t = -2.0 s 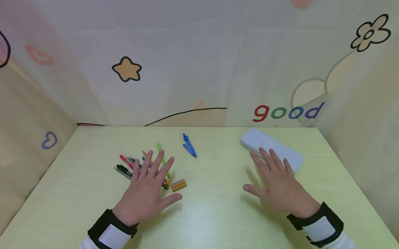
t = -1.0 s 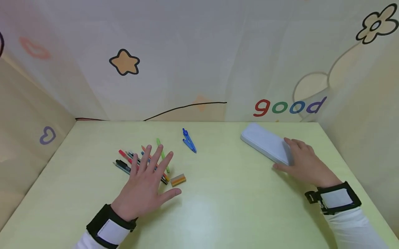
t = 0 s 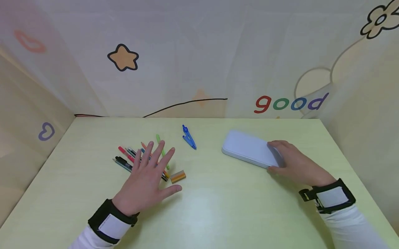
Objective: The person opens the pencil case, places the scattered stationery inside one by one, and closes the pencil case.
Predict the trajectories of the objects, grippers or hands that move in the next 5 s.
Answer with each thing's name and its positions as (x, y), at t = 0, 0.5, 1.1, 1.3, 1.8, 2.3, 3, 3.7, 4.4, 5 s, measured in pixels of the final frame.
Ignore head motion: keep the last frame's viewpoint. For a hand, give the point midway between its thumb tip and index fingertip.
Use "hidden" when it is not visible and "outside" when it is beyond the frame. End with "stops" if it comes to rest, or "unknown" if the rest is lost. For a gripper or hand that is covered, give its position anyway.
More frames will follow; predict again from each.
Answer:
light blue pencil case: (252, 149) (238, 157) (225, 164) (226, 165) (225, 165) (225, 165) (225, 165) (226, 165) (231, 166) (231, 163)
left hand: (182, 165) (192, 166) (210, 163) (210, 162) (211, 162) (211, 162) (210, 163) (211, 161) (200, 161) (202, 171)
right hand: (266, 154) (253, 159) (242, 164) (240, 164) (237, 165) (237, 165) (238, 165) (239, 163) (247, 159) (254, 146)

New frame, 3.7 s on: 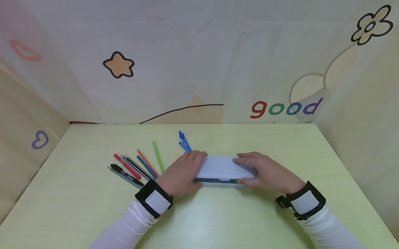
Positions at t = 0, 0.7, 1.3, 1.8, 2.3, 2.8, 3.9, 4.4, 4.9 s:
light blue pencil case: (223, 170) (228, 172) (228, 168) (229, 165) stops
left hand: (208, 166) (197, 166) (198, 177) (199, 179) (199, 179) (199, 179) (181, 167) (145, 166) (134, 178)
right hand: (236, 168) (243, 164) (250, 151) (255, 145) (254, 144) (254, 146) (257, 169) stops

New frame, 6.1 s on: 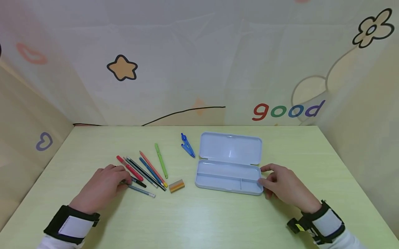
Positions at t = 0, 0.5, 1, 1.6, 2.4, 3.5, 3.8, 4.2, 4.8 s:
teal striped pencil with white eraser tip: (135, 188) (141, 183) (164, 170) (187, 161) (206, 159) (230, 164) (234, 166) (235, 167) (236, 169)
left hand: (136, 183) (142, 179) (160, 168) (181, 160) (199, 158) (221, 161) (225, 163) stops

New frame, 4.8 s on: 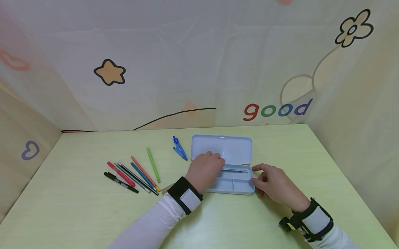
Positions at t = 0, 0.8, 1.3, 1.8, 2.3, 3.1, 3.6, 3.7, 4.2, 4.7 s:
orange and grey eraser: (166, 190) (166, 190) (166, 190) (166, 190) (166, 190) (172, 188) (172, 188) (172, 188) (173, 187) (174, 185)
left hand: (220, 164) (218, 164) (207, 162) (191, 165) (178, 176) (176, 187) (176, 188) (176, 187) (177, 185) (179, 183)

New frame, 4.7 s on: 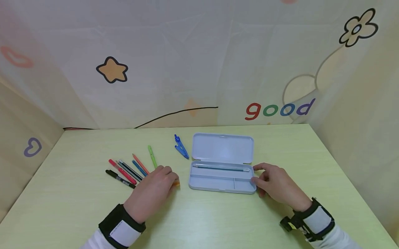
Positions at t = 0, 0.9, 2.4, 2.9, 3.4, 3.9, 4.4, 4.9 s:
orange and grey eraser: (176, 183) (186, 180) (221, 179) (233, 177) (241, 176) (244, 181) (247, 184) (247, 186)
left hand: (180, 181) (190, 177) (220, 175) (233, 173) (239, 174) (243, 176) (245, 178) (246, 179)

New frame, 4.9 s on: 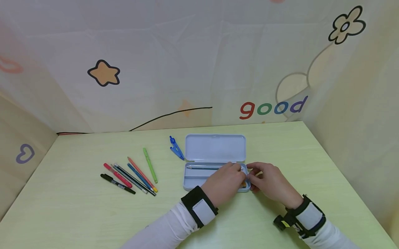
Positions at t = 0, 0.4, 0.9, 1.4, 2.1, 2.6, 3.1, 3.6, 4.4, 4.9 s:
left hand: (242, 178) (240, 178) (217, 158) (192, 142) (181, 143) (181, 148) (179, 149) (174, 146) (173, 152) (177, 155)

